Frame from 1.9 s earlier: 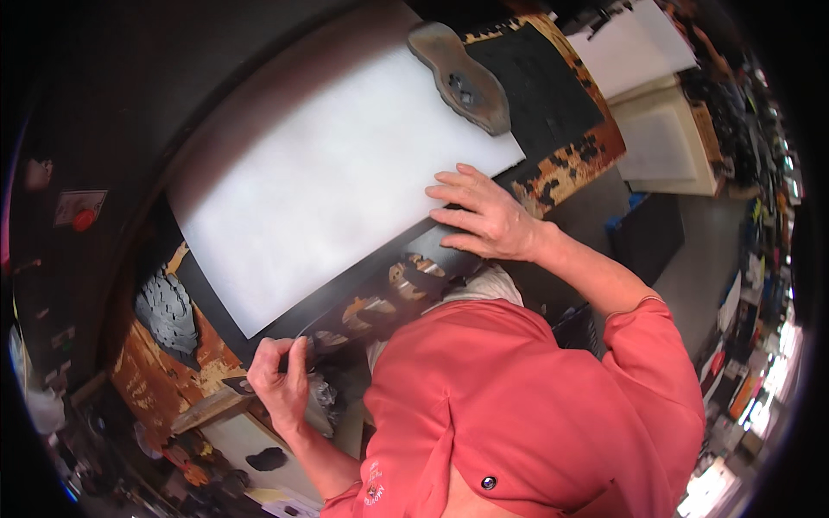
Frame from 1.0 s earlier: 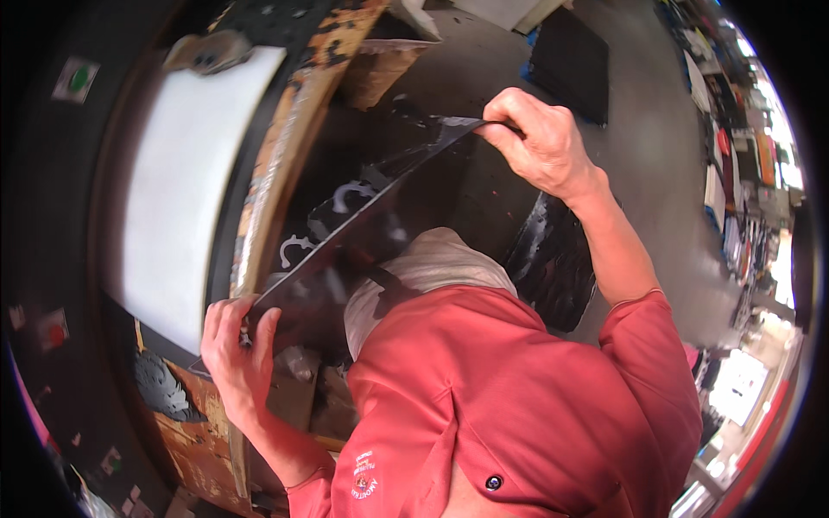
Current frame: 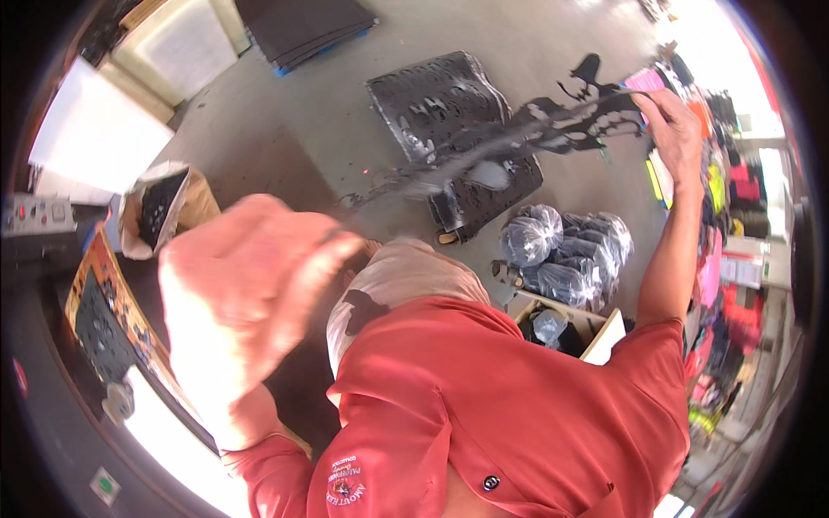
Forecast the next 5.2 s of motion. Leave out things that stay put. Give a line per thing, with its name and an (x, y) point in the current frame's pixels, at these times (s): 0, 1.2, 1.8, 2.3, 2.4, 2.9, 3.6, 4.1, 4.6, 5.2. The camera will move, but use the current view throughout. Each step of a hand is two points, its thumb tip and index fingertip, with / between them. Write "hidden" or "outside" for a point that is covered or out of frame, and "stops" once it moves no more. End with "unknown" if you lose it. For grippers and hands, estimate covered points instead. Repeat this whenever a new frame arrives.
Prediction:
black rubber sheet with cut-out holes: (486, 155) (452, 116) stops
left hand: (336, 248)/(323, 231) (330, 167)/(324, 174) (284, 64)/(287, 70) (280, 22)/(280, 28) (264, 16)/(260, 20) outside outside outside outside outside
right hand: (636, 97)/(639, 94) (493, 140)/(495, 144) (439, 84)/(439, 91) (412, 38)/(414, 44) (402, 18)/(404, 24) (402, 0)/(404, 4) outside outside outside outside

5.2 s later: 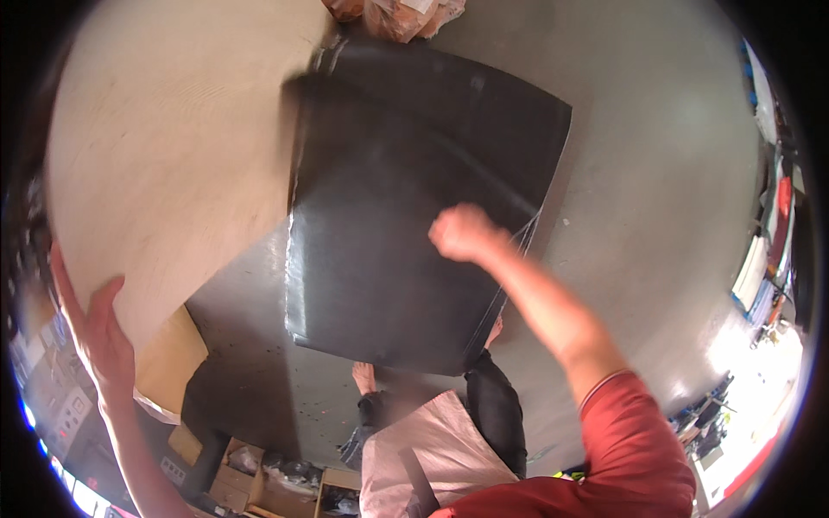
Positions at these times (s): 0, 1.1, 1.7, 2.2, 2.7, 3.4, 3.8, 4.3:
uncut glossy black rubber sheet: (395, 233) (373, 459) outside outside outside outside (172, 503) (171, 485)
left hand: (97, 292)/(105, 272) (310, 470)/(313, 458) outside/(282, 511) outside outside outside (198, 515)/(202, 512) (205, 512)/(205, 509)
right hand: (445, 239)/(449, 241) outside outside outside outside outside (136, 506)/(132, 506) (159, 480)/(154, 474)

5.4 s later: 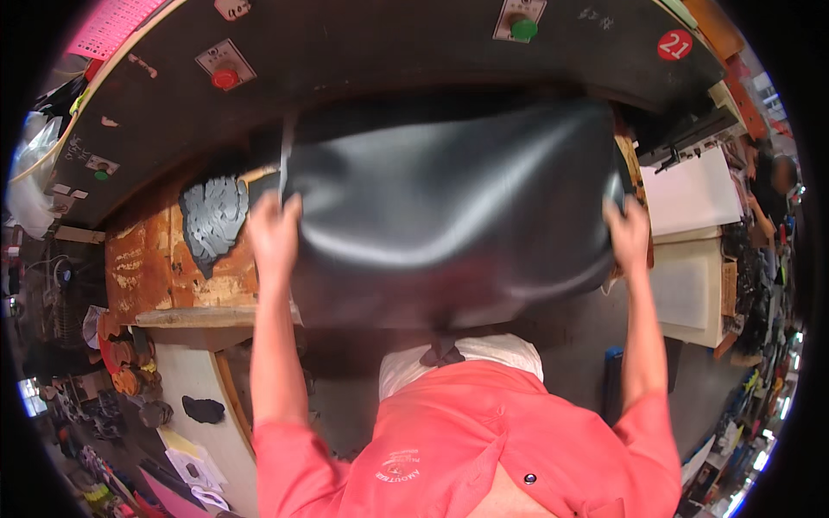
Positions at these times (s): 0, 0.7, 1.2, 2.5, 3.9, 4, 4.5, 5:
uncut glossy black rubber sheet: (447, 214) (450, 194) (438, 182) (388, 152) stops
thick stack of black cut soles: (214, 220) (214, 220) (214, 220) (229, 213) (209, 246) (209, 245) (197, 252) (193, 252)
left hand: (295, 200)/(284, 217) (290, 142)/(282, 143) (284, 146)/(276, 146) (201, 225)/(192, 233) (215, 267)/(189, 234) (217, 266)/(188, 235) (207, 277)/(173, 243) (214, 281)/(173, 247)
right hand: (604, 203)/(612, 218) (583, 127)/(587, 134) (586, 121)/(591, 129) (253, 213)/(260, 187) (236, 245)/(198, 214) (236, 243)/(199, 212) (226, 258)/(196, 221) (216, 264)/(186, 212)

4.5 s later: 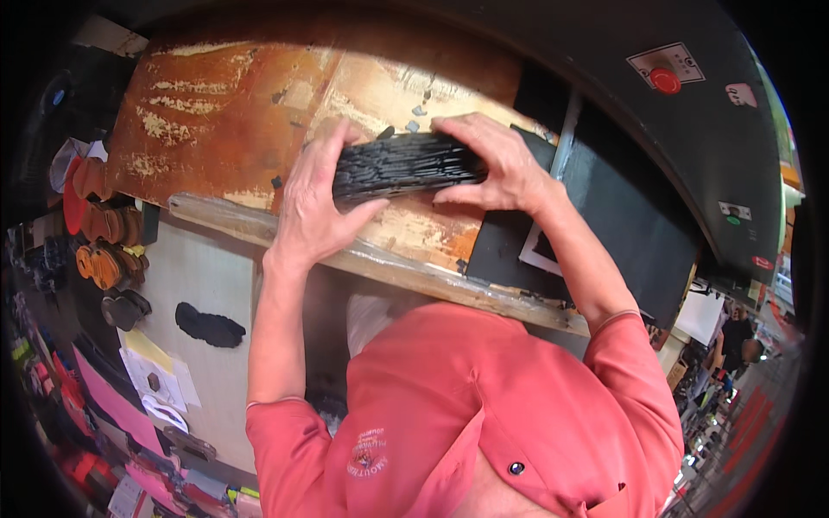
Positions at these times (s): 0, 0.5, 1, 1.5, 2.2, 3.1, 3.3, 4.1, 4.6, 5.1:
thick stack of black cut soles: (407, 166) (404, 163) (392, 175) (378, 167) (391, 179) (401, 190) (404, 191) (326, 336) (214, 332) (214, 326)
left hand: (377, 197)/(358, 122) (388, 209)/(357, 129) (386, 202)/(371, 144) (393, 207)/(341, 129) (389, 211)/(358, 147) (397, 216)/(363, 169) (407, 217)/(374, 169) (354, 353)/(317, 314) (222, 336)/(233, 333) (229, 319)/(228, 339)
right hand: (442, 196)/(435, 121) (429, 199)/(430, 99) (415, 221)/(380, 109) (377, 236)/(337, 131) (425, 210)/(400, 140) (426, 209)/(418, 153) (427, 198)/(410, 143) (372, 343)/(341, 310) (200, 327)/(185, 324) (199, 317)/(198, 324)

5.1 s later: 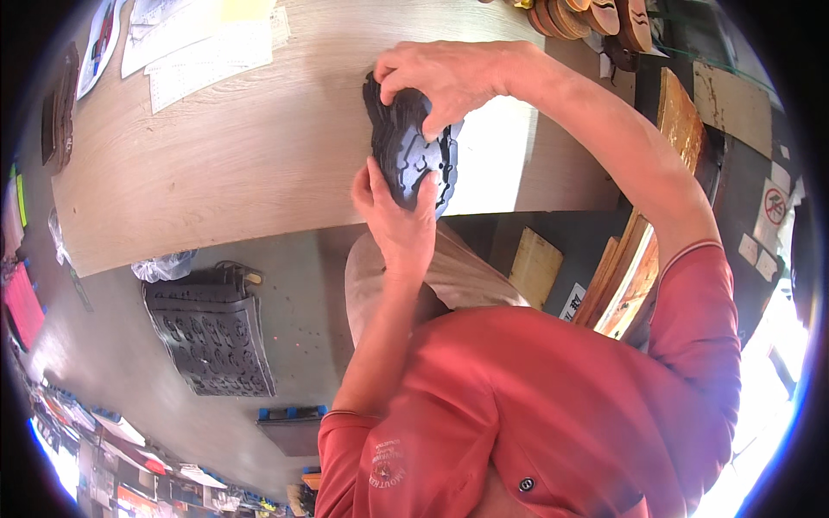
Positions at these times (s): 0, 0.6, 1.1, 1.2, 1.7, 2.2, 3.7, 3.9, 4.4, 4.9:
thick stack of black cut soles: (414, 149) (411, 135) (308, 118) (304, 100) (294, 35) (210, 39) (140, 177) (213, 113) (294, 75) (332, 107)
left hand: (434, 180)/(367, 158) (451, 181)/(381, 153) (410, 197)/(356, 126) (378, 185)/(331, 112) (359, 183)/(312, 109) (356, 187)/(330, 113) (326, 152)/(310, 89) (315, 78)/(305, 50) (325, 102)/(290, 79) (328, 114)/(292, 84)
right hand: (439, 126)/(394, 100) (455, 121)/(368, 112) (441, 143)/(406, 98) (417, 144)/(380, 90) (410, 167)/(395, 53) (415, 166)/(351, 89) (386, 184)/(367, 130) (362, 159)/(355, 145) (334, 148)/(335, 151) (369, 126)/(387, 117)

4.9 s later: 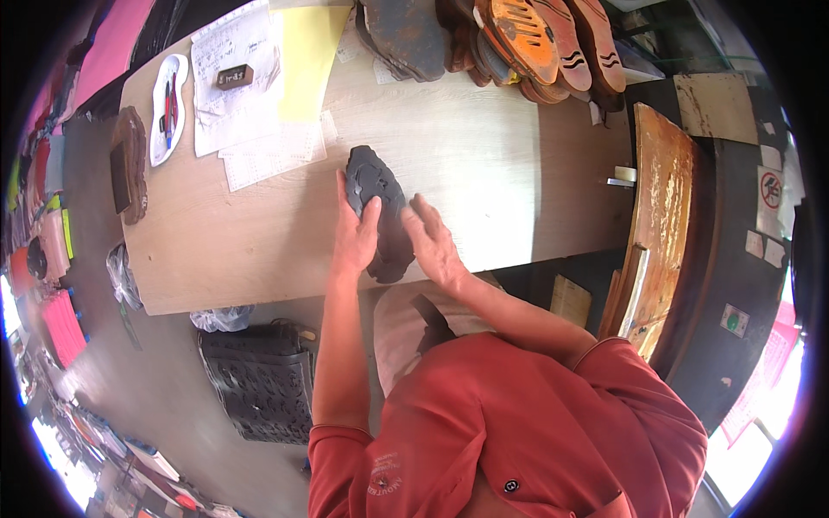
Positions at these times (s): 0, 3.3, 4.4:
thick stack of black cut soles: (380, 211) (611, 502) hidden
left hand: (373, 199)/(343, 174) (586, 422)/(593, 420) (590, 412)/(609, 411)
right hand: (405, 207)/(419, 197) outside (532, 492)/(537, 495)

